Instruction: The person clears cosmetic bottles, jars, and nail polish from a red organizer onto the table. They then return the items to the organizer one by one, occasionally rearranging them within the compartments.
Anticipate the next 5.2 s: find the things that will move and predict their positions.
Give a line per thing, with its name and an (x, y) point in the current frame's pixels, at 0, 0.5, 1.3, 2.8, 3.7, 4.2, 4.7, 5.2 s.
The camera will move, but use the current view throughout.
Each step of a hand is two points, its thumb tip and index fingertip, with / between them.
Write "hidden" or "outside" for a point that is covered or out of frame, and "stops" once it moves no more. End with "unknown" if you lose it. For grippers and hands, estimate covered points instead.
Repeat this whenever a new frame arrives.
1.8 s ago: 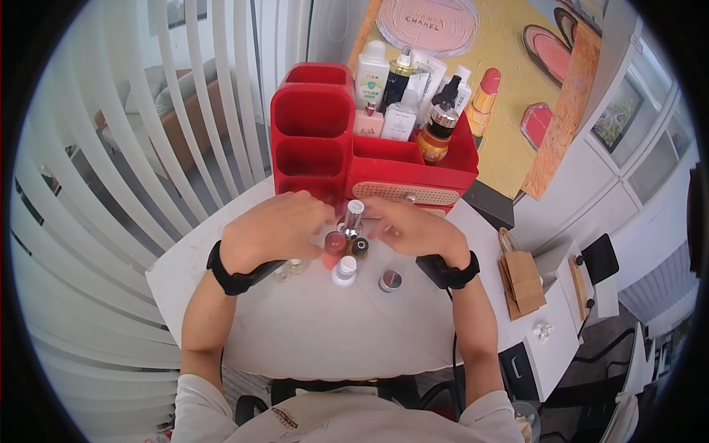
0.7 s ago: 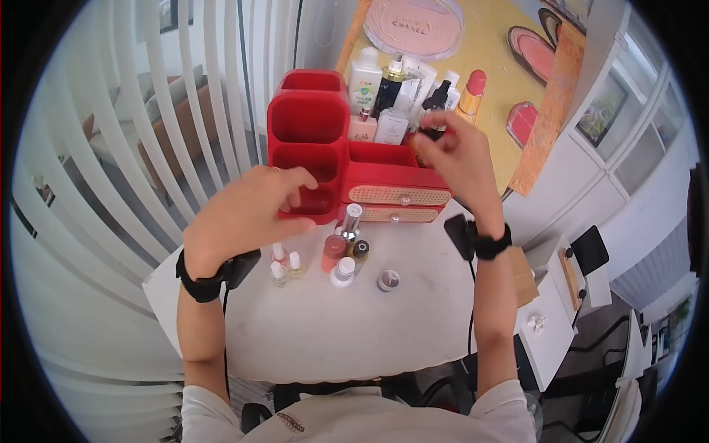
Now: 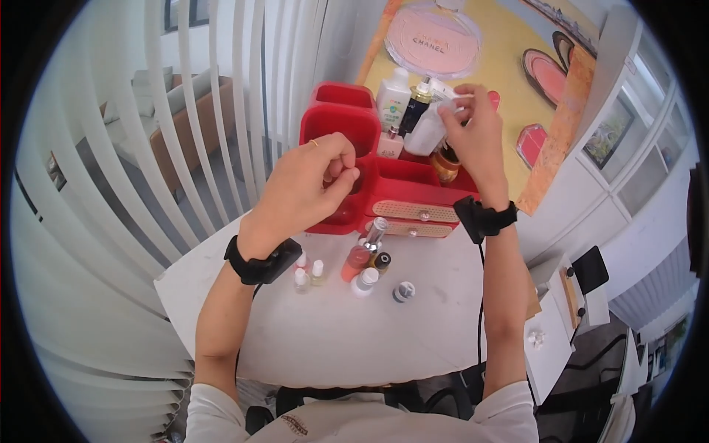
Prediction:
flat white bottle with clear cap: (428, 130) (440, 233) (418, 243) stops
shiny silver jar: (458, 148) (458, 148) (458, 148) (456, 144) (473, 285) (464, 288) stops
amber jar with gold lid: (445, 166) (445, 166) (445, 166) (445, 166) (445, 166) (445, 166) (445, 167) (474, 245)
left hand: (350, 173)/(342, 169) (359, 189)/(350, 186) (356, 203)/(348, 198) stops
right hand: (442, 112)/(456, 96) (454, 216)/(466, 190) (426, 243)/(433, 220) (450, 143)/(466, 135) (466, 296)/(463, 274) (460, 281)/(465, 261) (443, 161)/(458, 156) (476, 249)/(484, 224)

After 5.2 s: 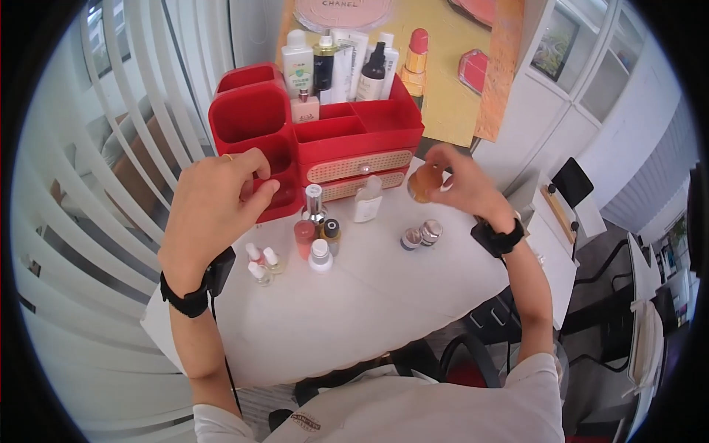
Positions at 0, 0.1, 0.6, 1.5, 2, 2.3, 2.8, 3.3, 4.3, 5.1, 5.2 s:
amber jar with gold lid: (425, 184) (421, 198) (413, 214) stops
square pink perfume bottle: (305, 107) (305, 107) (305, 107) (305, 107) (305, 107) (305, 107) (305, 107) (305, 107) (376, 220) (370, 231) (370, 231)
left hand: (266, 184)/(255, 179) (269, 187)/(258, 182) (272, 187)/(262, 181) (268, 192)/(256, 184) (264, 193)/(250, 185) (264, 192)/(250, 186) (264, 193)/(251, 186) (258, 190)/(243, 182) (279, 202)/(264, 192) (287, 208)/(269, 200) (285, 207)/(269, 199)
right hand: (429, 187)/(430, 158) (426, 203)/(422, 174) (423, 254)/(403, 195) (422, 256)/(395, 201) (381, 203)/(370, 174) (377, 207)/(368, 188) (380, 212)/(370, 192) (326, 111)/(325, 91) (396, 216)/(380, 186) (389, 225)/(382, 162) (382, 233)/(366, 177)

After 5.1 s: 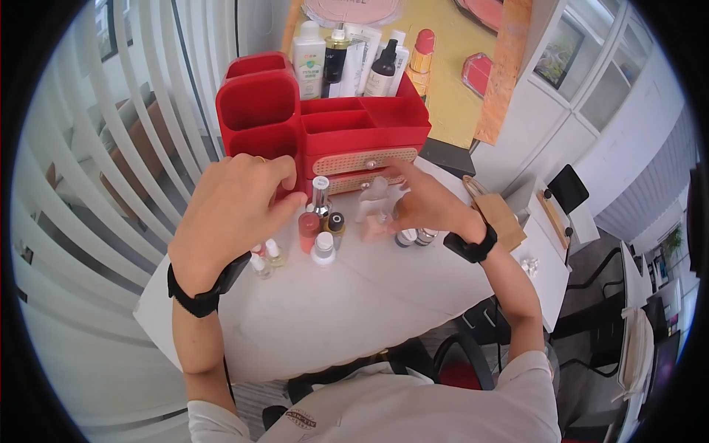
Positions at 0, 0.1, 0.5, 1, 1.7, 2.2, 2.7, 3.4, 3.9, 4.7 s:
pink nail polish with white cap: (257, 247) (257, 247) (257, 247) (257, 247) (257, 247) hidden hidden hidden (248, 252) (341, 100)
left hand: (297, 198)/(279, 189) (296, 198)/(279, 188) (291, 195)/(272, 186) (292, 186)/(289, 177) (345, 198)/(327, 181) (286, 188)/(286, 178) (269, 284)/(286, 239) (274, 281)/(287, 243) (250, 272)/(253, 247) (328, 82)/(325, 70)
right hand: (393, 221)/(389, 158) (385, 228)/(372, 172) (383, 235)/(364, 189) (428, 191)/(421, 166) (450, 166)/(454, 186) (444, 167)/(445, 169) (452, 158)/(454, 176) unknown

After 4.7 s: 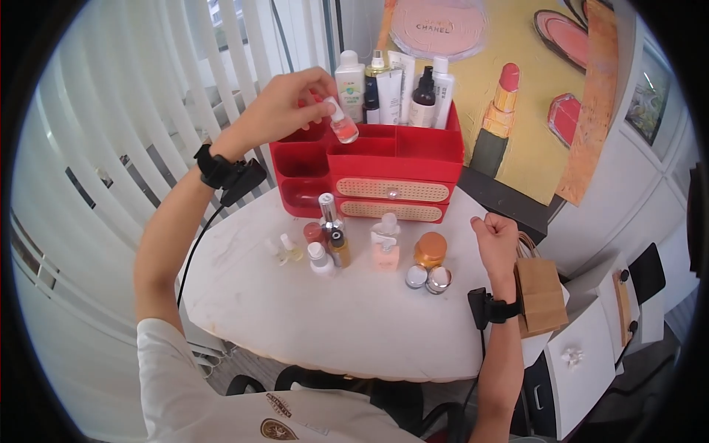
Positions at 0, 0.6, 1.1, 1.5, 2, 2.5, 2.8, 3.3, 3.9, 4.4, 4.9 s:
pink nail polish with white cap: (342, 125) (339, 142) (390, 114) (410, 144) stops
clear nail polish with white cap: (276, 253) (276, 253) (276, 253) (276, 253) (276, 253) (275, 246) (264, 232) (432, 134) (429, 147) stops
pale yellow nail polish with white cap: (291, 247) (291, 247) (291, 247) (291, 247) (291, 247) (291, 247) (291, 247) (291, 247) (291, 247) (292, 247) (278, 211)
left hand: (328, 108)/(330, 98) (334, 133)/(339, 124) (382, 92)/(384, 87) (411, 133)/(412, 131) (378, 138)/(381, 121) (274, 250)/(274, 235) (259, 222)/(261, 211) (432, 120)/(431, 109) (417, 133)/(425, 106) (284, 240)/(285, 230) (273, 197)/(273, 191)

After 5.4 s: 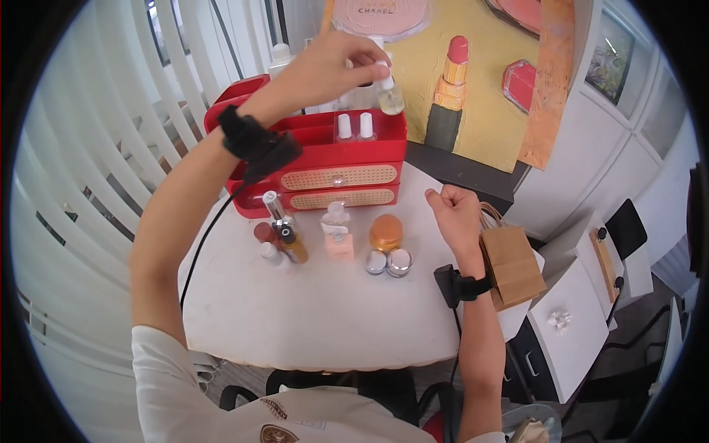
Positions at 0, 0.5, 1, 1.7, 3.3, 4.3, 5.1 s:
pale yellow nail polish with white cap: (389, 95) (389, 129) stops
tall shiny silver bottle: (277, 212) (277, 212) (277, 212) (277, 212) (272, 121) (294, 120) (294, 120)
left hand: (381, 72)/(380, 63) (392, 119)/(390, 111) (333, 188)/(339, 175) (280, 200)/(293, 181) (266, 97)/(269, 87) (251, 175)/(252, 143) (326, 185)/(325, 177)

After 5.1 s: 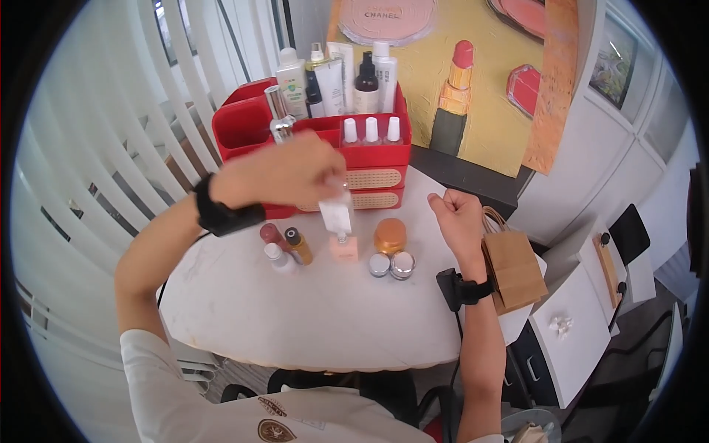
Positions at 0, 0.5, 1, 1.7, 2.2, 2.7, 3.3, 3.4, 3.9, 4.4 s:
flat white bottle with clear cap: (336, 210) (364, 94) (355, 113) (355, 108) (374, 109) stops
amber jar with gold lid: (390, 236) (390, 236) (390, 236) (390, 236) (390, 236) (401, 176) (415, 81) (398, 81) (391, 113) (389, 114)
left hand: (331, 188)/(330, 180) (360, 67)/(357, 57) (360, 93)/(362, 83) (358, 92)/(362, 74) (386, 193)/(389, 171) (405, 251)/(406, 234) (417, 80)/(409, 57) (409, 76)/(404, 51) (382, 117)/(399, 95) (371, 126)/(395, 105)

